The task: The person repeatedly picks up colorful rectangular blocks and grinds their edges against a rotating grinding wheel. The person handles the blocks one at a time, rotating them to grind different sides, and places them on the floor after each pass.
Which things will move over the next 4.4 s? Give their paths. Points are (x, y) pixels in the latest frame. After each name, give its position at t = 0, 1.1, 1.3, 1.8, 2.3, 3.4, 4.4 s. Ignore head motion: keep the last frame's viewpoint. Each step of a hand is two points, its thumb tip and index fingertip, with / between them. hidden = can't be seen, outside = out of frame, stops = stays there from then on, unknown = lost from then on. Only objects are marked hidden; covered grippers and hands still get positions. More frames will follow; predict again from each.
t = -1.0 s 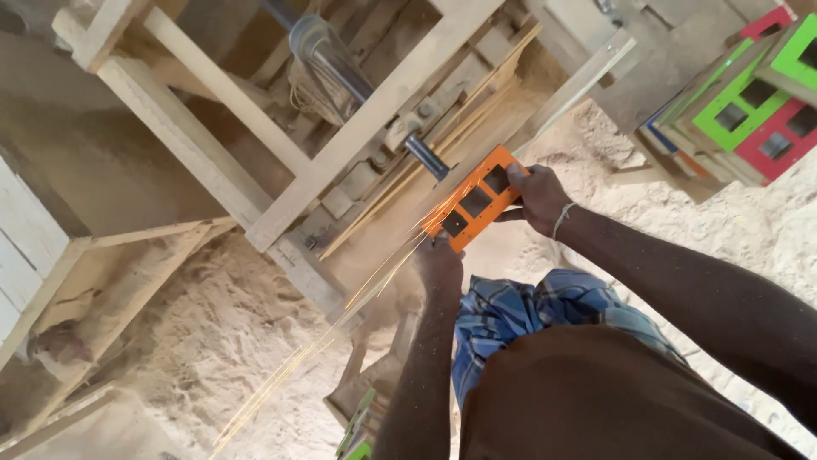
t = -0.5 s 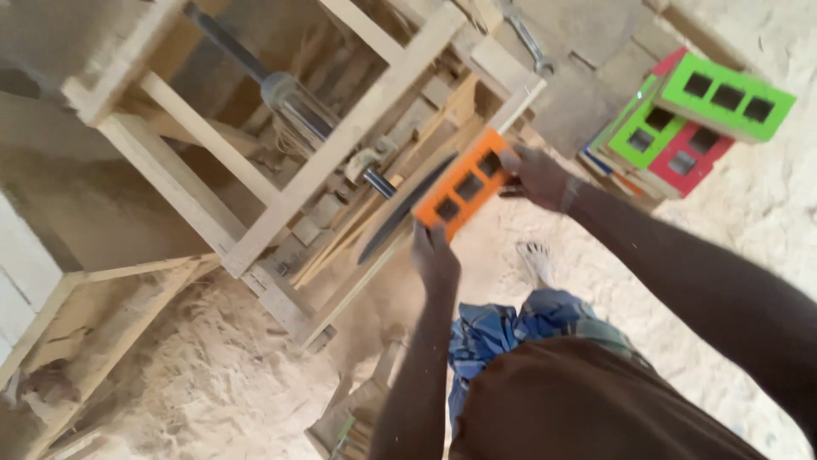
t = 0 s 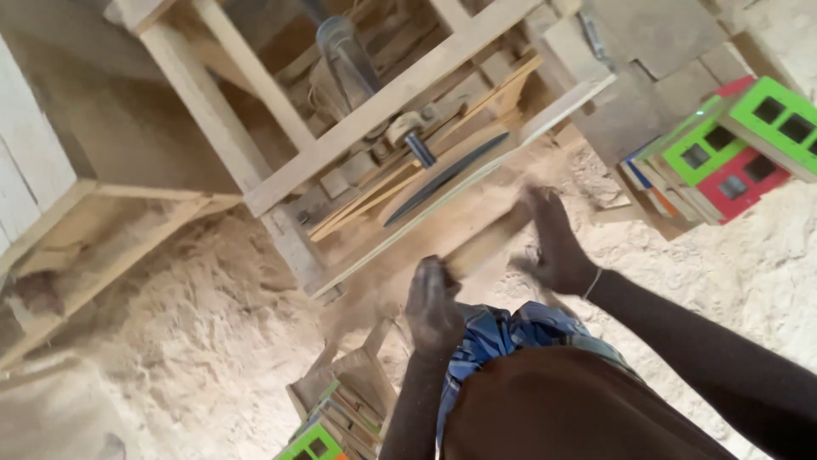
orange block with three square holes: (486, 241) (454, 200) (466, 197) (420, 253) (402, 230) (486, 205) (432, 197)
left hand: (447, 281)/(436, 258) (422, 185)/(424, 187) (437, 188)/(437, 186) (389, 284)/(377, 273) (370, 252)/(376, 247) (447, 239)/(426, 219) (401, 215)/(403, 216)
right hand: (511, 231)/(510, 196) (445, 163)/(447, 181) (457, 163)/(455, 180) (444, 233)/(445, 218) (430, 203)/(423, 213) (529, 183)/(522, 164) (466, 167)/(466, 182)

